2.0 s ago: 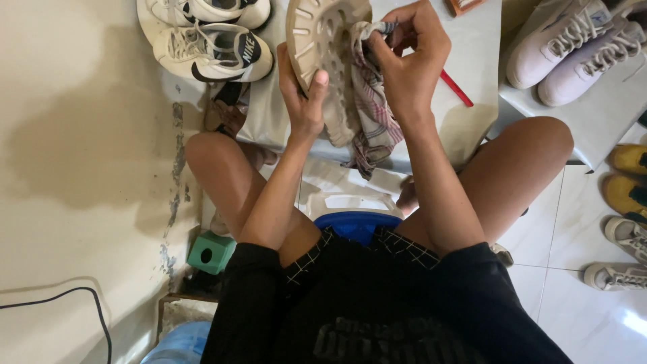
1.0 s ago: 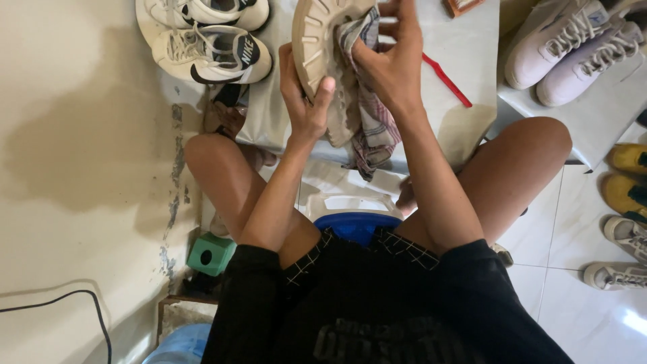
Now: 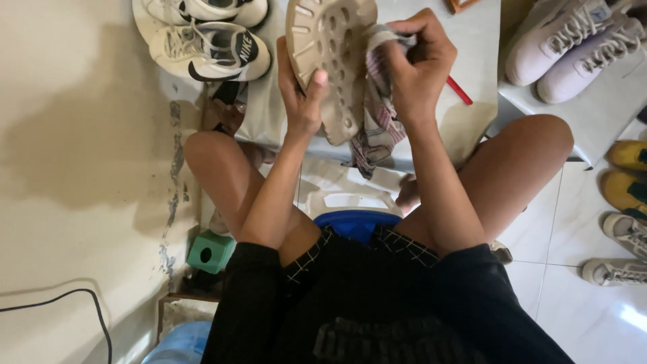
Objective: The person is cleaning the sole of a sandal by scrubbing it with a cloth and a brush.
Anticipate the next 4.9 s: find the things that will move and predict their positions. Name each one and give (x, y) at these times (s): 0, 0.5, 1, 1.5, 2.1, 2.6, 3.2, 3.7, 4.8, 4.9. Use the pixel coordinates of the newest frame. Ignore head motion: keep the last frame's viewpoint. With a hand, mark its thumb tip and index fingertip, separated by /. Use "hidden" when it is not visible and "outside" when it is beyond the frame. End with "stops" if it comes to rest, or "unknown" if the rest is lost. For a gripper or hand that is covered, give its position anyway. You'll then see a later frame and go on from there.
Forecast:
plaid cloth: (379, 103) (369, 112) (372, 116) (382, 107) (380, 114) (374, 112) (382, 86) (380, 92) (359, 85) (358, 84)
left hand: (320, 77)/(310, 34) (323, 78)/(316, 42) (337, 88)/(327, 48) (321, 75)/(305, 30) (338, 87)/(328, 47) (334, 79)/(326, 42) (322, 73)/(310, 33) (319, 74)/(311, 39) (339, 82)/(319, 47) (340, 82)/(318, 45)
right hand: (386, 34)/(390, 32) (354, 30)/(381, 10) (356, 43)/outside (395, 34)/(392, 33) (356, 42)/(361, 8) (390, 31)/(395, 6) (389, 58)/(374, 50) (405, 49)/(392, 38) (357, 56)/(367, 89) (359, 55)/(365, 85)

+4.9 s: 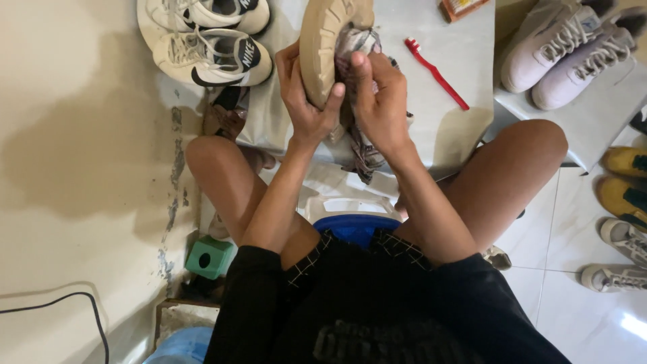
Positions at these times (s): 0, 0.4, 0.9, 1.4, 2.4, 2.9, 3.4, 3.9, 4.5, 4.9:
beige sandal: (329, 56) (325, 53) (321, 65) (321, 60) (323, 55) (319, 61) (316, 60) (315, 57) (306, 58) (322, 64)
plaid cloth: (358, 86) (370, 108) (361, 102) (364, 114) (367, 106) (366, 103) (346, 71) (356, 93) (368, 91) (373, 85)
left hand: (340, 84)/(319, 48) (312, 72)/(295, 34) (306, 66)/(298, 37) (321, 73)/(307, 40) (337, 68)/(314, 36) (303, 65)/(282, 36) (319, 75)/(302, 34) (330, 81)/(314, 47) (282, 67)/(272, 35) (303, 77)/(292, 39)
right hand: (358, 57)/(364, 87) (355, 70)/(369, 81) (358, 65)/(349, 65) (338, 47)/(359, 76) (356, 36)/(377, 68) (357, 43)/(361, 54) (351, 42)/(359, 41) (350, 37)/(374, 38) (379, 59)/(394, 37) (354, 28)/(384, 19)

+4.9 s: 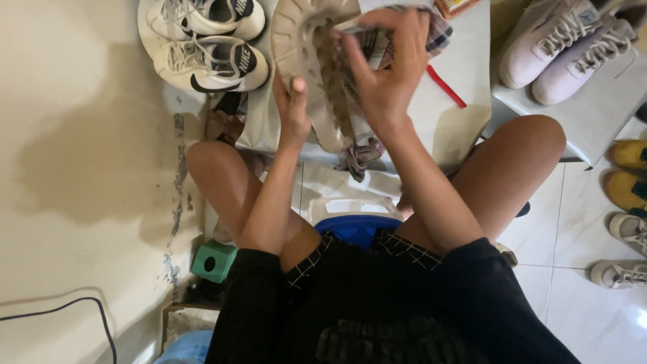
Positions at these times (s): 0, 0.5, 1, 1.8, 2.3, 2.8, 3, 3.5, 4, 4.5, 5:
beige sandal: (315, 67) (320, 68) (337, 63) (328, 71) (327, 63) (328, 64) (319, 66) (323, 73) (318, 69) (317, 64) (316, 63)
plaid cloth: (364, 86) (361, 108) (369, 112) (366, 119) (369, 112) (370, 106) (364, 107) (357, 119) (348, 88) (355, 100) (350, 99)
left hand: (297, 80)/(285, 44) (319, 95)/(307, 38) (343, 89)/(337, 51) (313, 77)/(303, 38) (333, 90)/(324, 56) (315, 78)/(307, 43) (301, 70)/(290, 39) (308, 76)/(306, 45) (312, 76)/(304, 40) (330, 83)/(318, 53) (316, 78)/(312, 51)
right hand: (343, 31)/(371, 21) (332, 42)/(339, 12) (354, 44)/(366, 11) (361, 58)/(359, 47) (349, 53)/(362, 13) (391, 37)/(380, 16) (385, 57)/(368, 44) (343, 56)/(333, 45) (355, 55)/(341, 48) (363, 40)/(353, 46) (363, 44)/(351, 42)

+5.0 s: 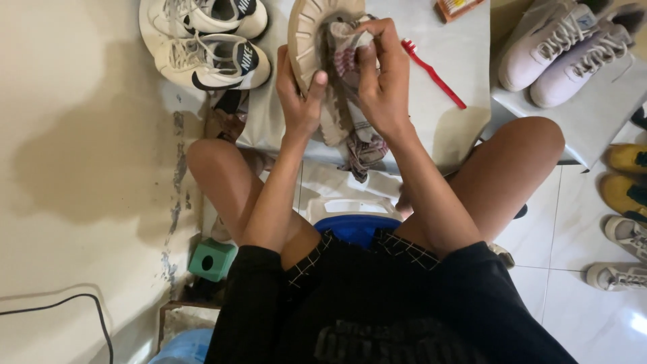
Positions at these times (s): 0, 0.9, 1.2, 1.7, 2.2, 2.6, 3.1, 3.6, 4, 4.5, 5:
beige sandal: (321, 61) (321, 64) (316, 61) (304, 69) (315, 67) (315, 69) (316, 61) (317, 61) (314, 67) stops
plaid cloth: (355, 96) (354, 96) (354, 100) (373, 98) (370, 100) (357, 105) (359, 110) (360, 111) (378, 104) (368, 112) (370, 91)
left hand: (321, 75)/(317, 48) (322, 76)/(317, 47) (326, 78)/(318, 50) (276, 81)/(285, 52) (284, 76)/(286, 48) (305, 74)/(306, 37) (327, 81)/(316, 51) (318, 79)/(309, 41) (281, 67)/(290, 37) (305, 74)/(303, 39) (294, 77)/(317, 46)
right hand: (369, 41)/(357, 39) (368, 36)/(358, 44) (359, 33)/(347, 43) (404, 58)/(404, 52) (397, 37)/(387, 68) (334, 43)/(364, 70) (334, 47)/(349, 75) (336, 49)/(350, 80) (389, 36)/(402, 65) (336, 46)/(361, 79) (332, 49)/(352, 78)

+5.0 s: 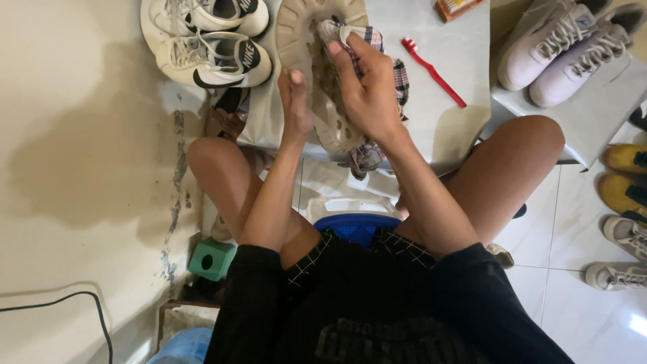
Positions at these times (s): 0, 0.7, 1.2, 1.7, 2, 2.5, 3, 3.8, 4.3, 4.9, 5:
beige sandal: (317, 67) (318, 57) (318, 57) (309, 60) (311, 63) (305, 64) (308, 66) (302, 63) (303, 59) (324, 64) (327, 67)
plaid cloth: (372, 86) (362, 108) (375, 96) (379, 96) (370, 93) (358, 92) (363, 84) (351, 113) (357, 105) (404, 82) (405, 73)
left hand: (295, 72)/(318, 42) (331, 81)/(314, 41) (287, 68)/(291, 31) (273, 54)/(279, 74) (274, 51)/(279, 72) (267, 50)/(276, 25) (267, 48)/(278, 64) (266, 45)/(269, 31) (292, 48)/(280, 28) (305, 56)/(307, 42) (307, 53)/(306, 37)
right hand: (334, 44)/(353, 73) (336, 45)/(350, 76) (386, 28)/(396, 36) (424, 9)/(428, 44) (389, 37)/(379, 40) (358, 103)/(369, 113) (369, 90)/(368, 91) (346, 104)/(351, 124) (361, 105)/(360, 122) (483, 71)/(451, 46) (482, 57)/(461, 41)

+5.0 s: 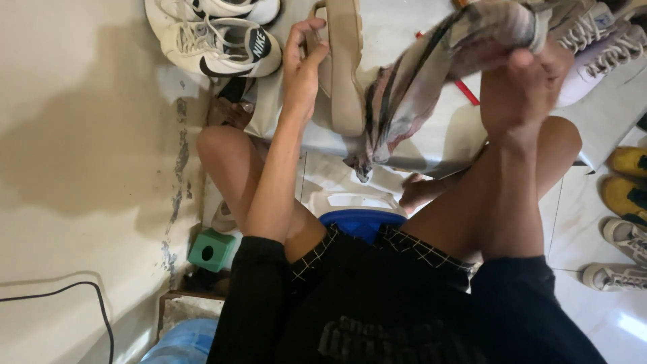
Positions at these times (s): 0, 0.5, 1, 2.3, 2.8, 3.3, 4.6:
beige sandal: (343, 59) (347, 35) (346, 75) (348, 67) (348, 42) (321, 61) (325, 61)
plaid cloth: (430, 69) (369, 84) (383, 110) (400, 102) (384, 89) (389, 100) (387, 78)
left hand: (323, 43)/(322, 26) (330, 37)/(324, 32) (343, 49)/(327, 29) (374, 92)/(378, 86) (328, 43)/(309, 33) (279, 39)/(258, 34) (267, 38)/(269, 22)
right hand: (515, 54)/(492, 37) (347, 125)/(348, 116) (357, 43)/(364, 33) (396, 4)/(415, 25) (360, 115)/(348, 109) (371, 142)/(372, 113) (411, 71)/(367, 65)

